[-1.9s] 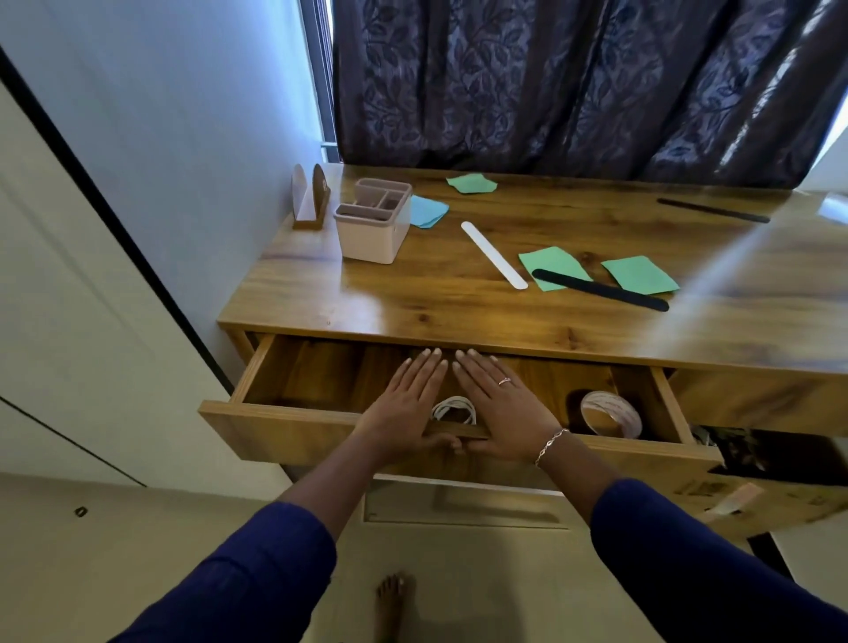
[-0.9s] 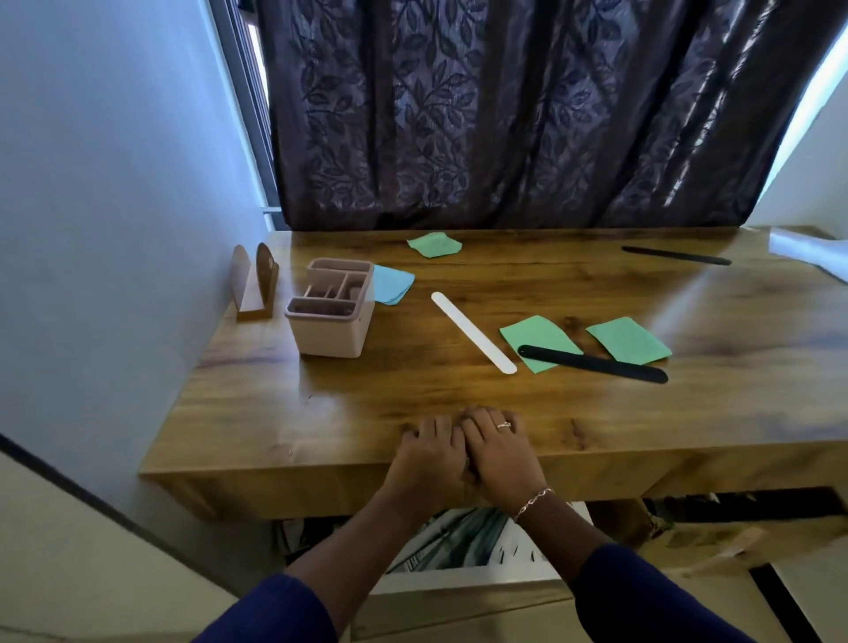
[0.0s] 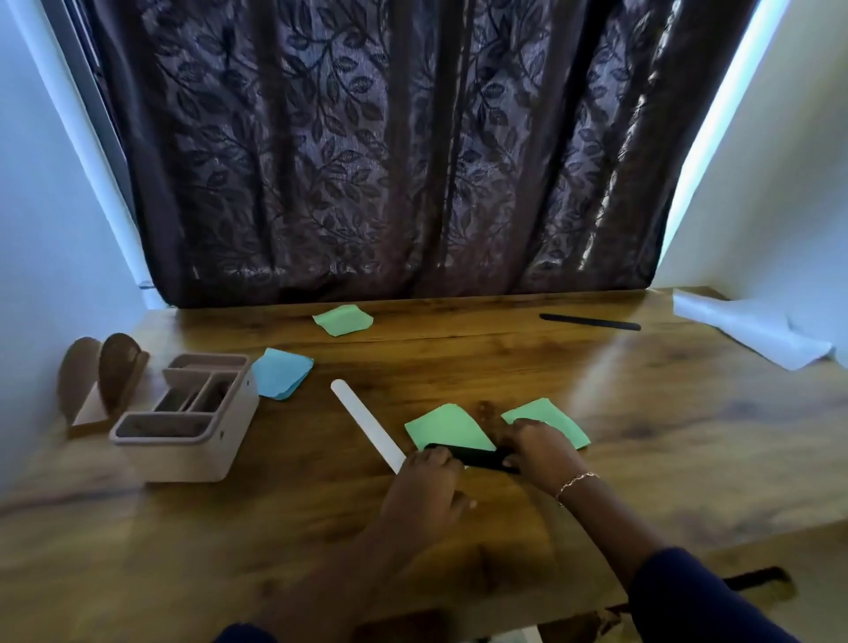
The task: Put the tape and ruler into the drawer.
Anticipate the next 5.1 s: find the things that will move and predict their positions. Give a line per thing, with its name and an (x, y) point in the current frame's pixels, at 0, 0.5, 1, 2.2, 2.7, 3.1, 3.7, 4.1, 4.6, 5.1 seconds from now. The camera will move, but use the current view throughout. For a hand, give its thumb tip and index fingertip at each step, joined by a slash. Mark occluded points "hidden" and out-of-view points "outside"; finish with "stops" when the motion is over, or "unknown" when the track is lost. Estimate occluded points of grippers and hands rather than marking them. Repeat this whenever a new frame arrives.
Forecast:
black ruler strip: (497, 461) (497, 458) (291, 504) (267, 509) (269, 510) (273, 510) (267, 489) stops
white ruler strip: (371, 428) (371, 428) (371, 428) (358, 451) (279, 523) stops
left hand: (475, 487)/(467, 449) (441, 455)/(440, 445) (280, 474)/(281, 465) (268, 492)/(270, 464) (257, 490)/(266, 464) (281, 539)/(281, 503) (474, 385)/(477, 357) (563, 343)/(561, 323) stops
right hand: (504, 455)/(500, 439) (488, 452)/(484, 441) (279, 495)/(287, 485) (355, 447)/(368, 447) (294, 512)/(300, 509) (311, 491)/(314, 492) (492, 394)/(488, 397) (595, 350)/(588, 348) (600, 318)/(590, 314) (589, 328)/(584, 320)

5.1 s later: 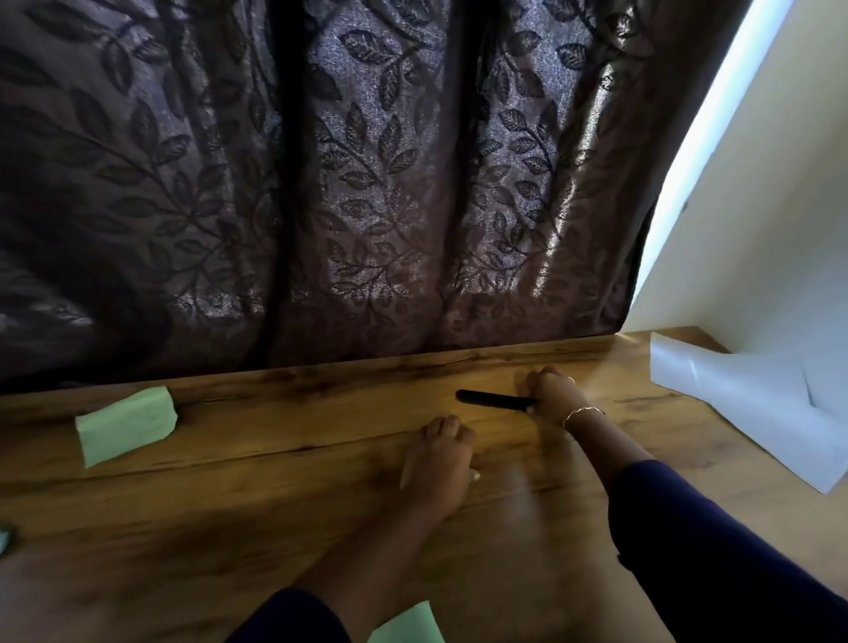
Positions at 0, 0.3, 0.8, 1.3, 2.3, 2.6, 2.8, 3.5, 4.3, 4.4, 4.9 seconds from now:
black ruler strip: (514, 403) (515, 405) (414, 507) outside outside outside stops
left hand: (477, 461)/(473, 419) (461, 473)/(456, 422) (360, 530)/(355, 474) outside unknown
right hand: (530, 408)/(525, 392) (532, 413)/(522, 398) (409, 506)/(406, 491) outside unknown

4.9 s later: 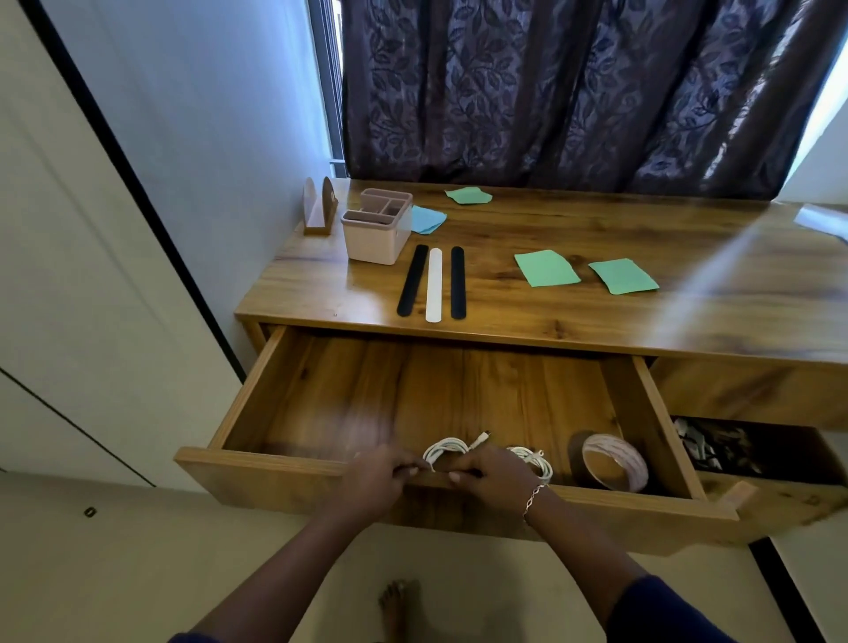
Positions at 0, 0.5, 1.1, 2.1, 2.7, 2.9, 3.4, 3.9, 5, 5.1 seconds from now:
black ruler strip: (413, 280) (413, 280) (413, 280) (413, 280) (413, 280) (413, 280) (413, 280) (413, 280) (422, 262) (440, 266)
black ruler strip: (458, 282) (458, 282) (458, 282) (471, 290) (529, 377) (527, 412) (519, 433) stops
left hand: (414, 464)/(431, 459) (415, 478)/(432, 471) (429, 322)/(440, 305) (443, 317)/(448, 299) (470, 362)/(477, 362) (473, 395)/(475, 391) (476, 413)/(473, 404) (466, 379)/(471, 378) (405, 293)/(401, 290) (410, 297)/(406, 290)
right hand: (447, 467)/(438, 468) (445, 487)/(446, 503) (474, 309)/(468, 315) (480, 302)/(481, 301) (570, 364)/(562, 358) (571, 400)/(559, 397) (569, 423)/(567, 418) (543, 394)/(544, 386) (449, 284)/(444, 283) (475, 258)/(462, 269)

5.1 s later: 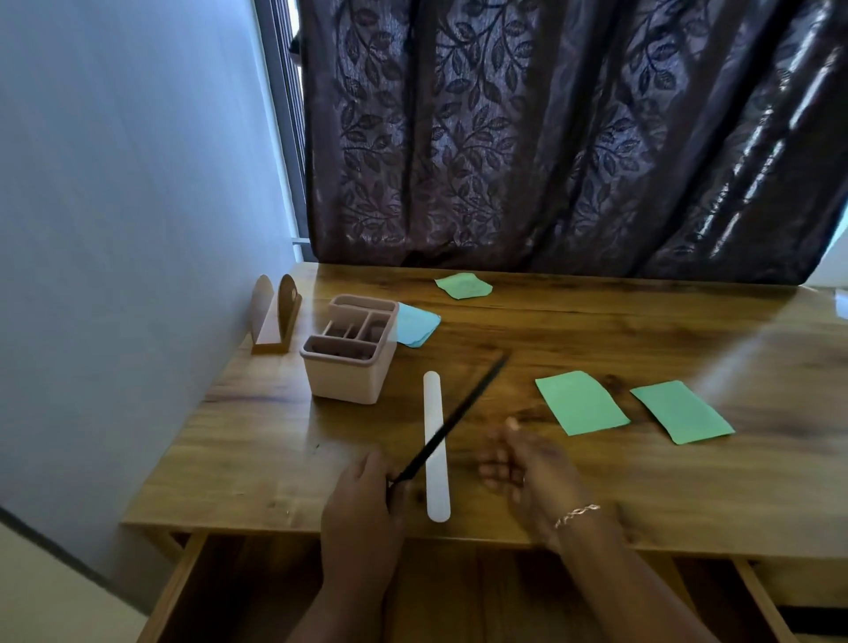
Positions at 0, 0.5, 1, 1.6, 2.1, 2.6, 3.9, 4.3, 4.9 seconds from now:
black ruler strip: (447, 427) (578, 596) (589, 617) (586, 638) outside stops
white ruler strip: (435, 445) (435, 445) (435, 445) (435, 445) (435, 445) (437, 446) outside (571, 598) (578, 607)
left hand: (405, 482)/(400, 482) outside/(506, 613) (512, 613)/(522, 599) (499, 632)/(511, 617) (510, 594)/(508, 588) (427, 494)/(430, 467) (478, 631)/(490, 637) (480, 593)/(484, 578) (520, 621)/(505, 579)
right hand: (500, 420)/(482, 436) (657, 588)/(643, 584) (665, 618)/(653, 611) (658, 629)/(656, 614) (609, 586)/(603, 583) (445, 474)/(452, 468) outside/(678, 626) (669, 607)/(650, 585) (634, 626)/(629, 578)

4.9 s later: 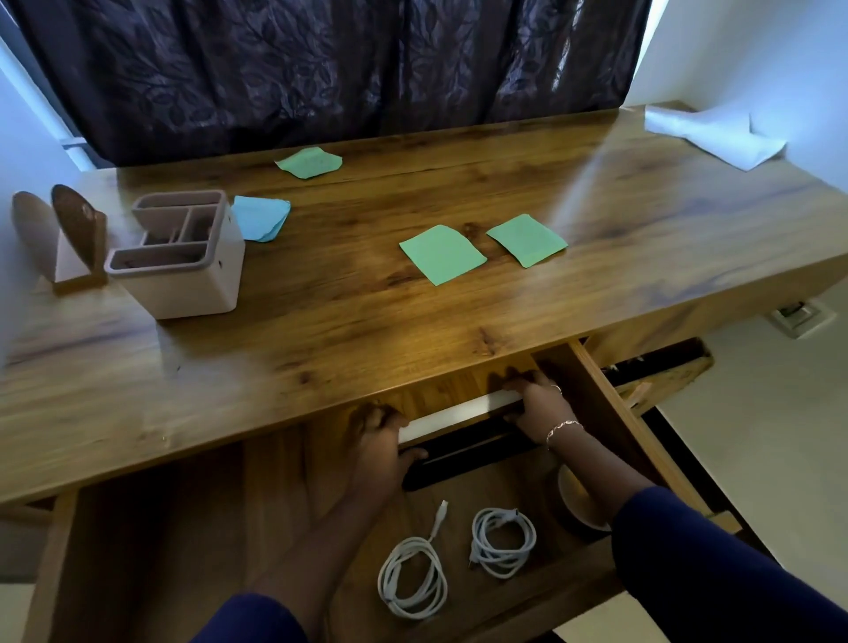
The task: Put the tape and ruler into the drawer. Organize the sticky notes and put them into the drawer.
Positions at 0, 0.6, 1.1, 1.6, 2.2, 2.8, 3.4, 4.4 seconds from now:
wooden desk drawer: (371, 524) (371, 524) (371, 524) (390, 522) (376, 452) (366, 428) hidden hidden
white ruler strip: (460, 415) (451, 436) (482, 506) (482, 506) hidden hidden hidden hidden
pink desk organizer: (179, 255) (179, 255) (179, 255) (179, 255) (179, 255) (179, 255) (179, 255) (58, 307)
left hand: (422, 443)/(406, 419) (413, 467)/(391, 426) (377, 581)/(348, 540) (395, 581)/(372, 544) (386, 479)/(340, 406) (349, 431)/(351, 389) (203, 300)/(182, 299) outside/(33, 277)
right hand: (508, 414)/(502, 383) (455, 454)/(441, 417) (423, 574)/(406, 538) (401, 630)/(387, 536) (361, 478)/(364, 396) (365, 419)/(351, 378) (275, 257)/(286, 275) (162, 270)/(147, 302)

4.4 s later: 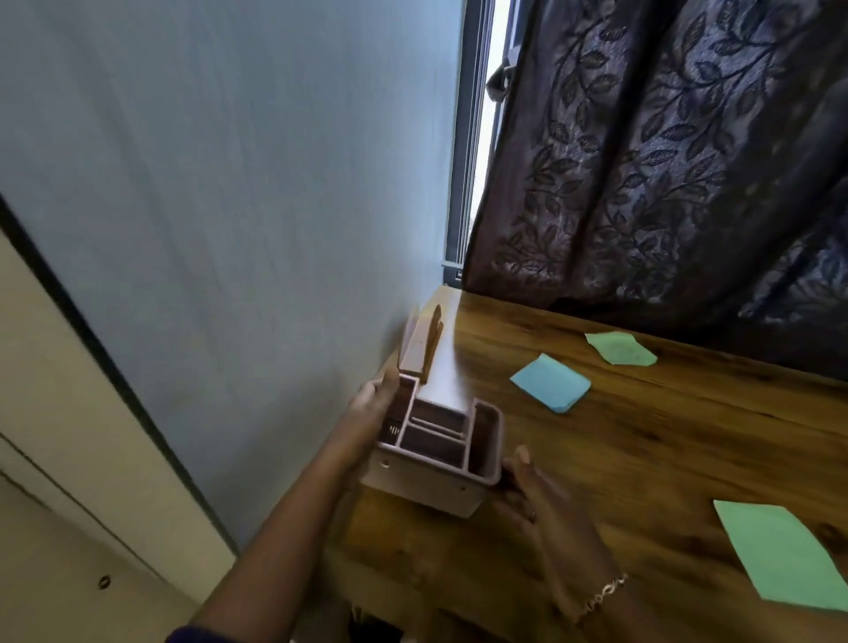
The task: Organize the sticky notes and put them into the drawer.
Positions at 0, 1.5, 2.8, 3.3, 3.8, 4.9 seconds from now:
pink desk organizer: (435, 444) (368, 462) stops
green sticky note: (782, 554) (787, 556) (618, 519) (545, 523) (546, 529) (551, 514)
green sticky note: hidden outside outside (683, 580) (677, 593) (660, 566)
left hand: (398, 368)/(408, 382) (754, 534)/(714, 483) (596, 477)/(611, 474) (530, 473)/(550, 464) (531, 477)/(566, 468) (551, 399)/(517, 367)
right hand: (509, 446)/(481, 463) outside outside (712, 576)/(715, 562) (696, 562)/(724, 563) (581, 376)/(586, 374)

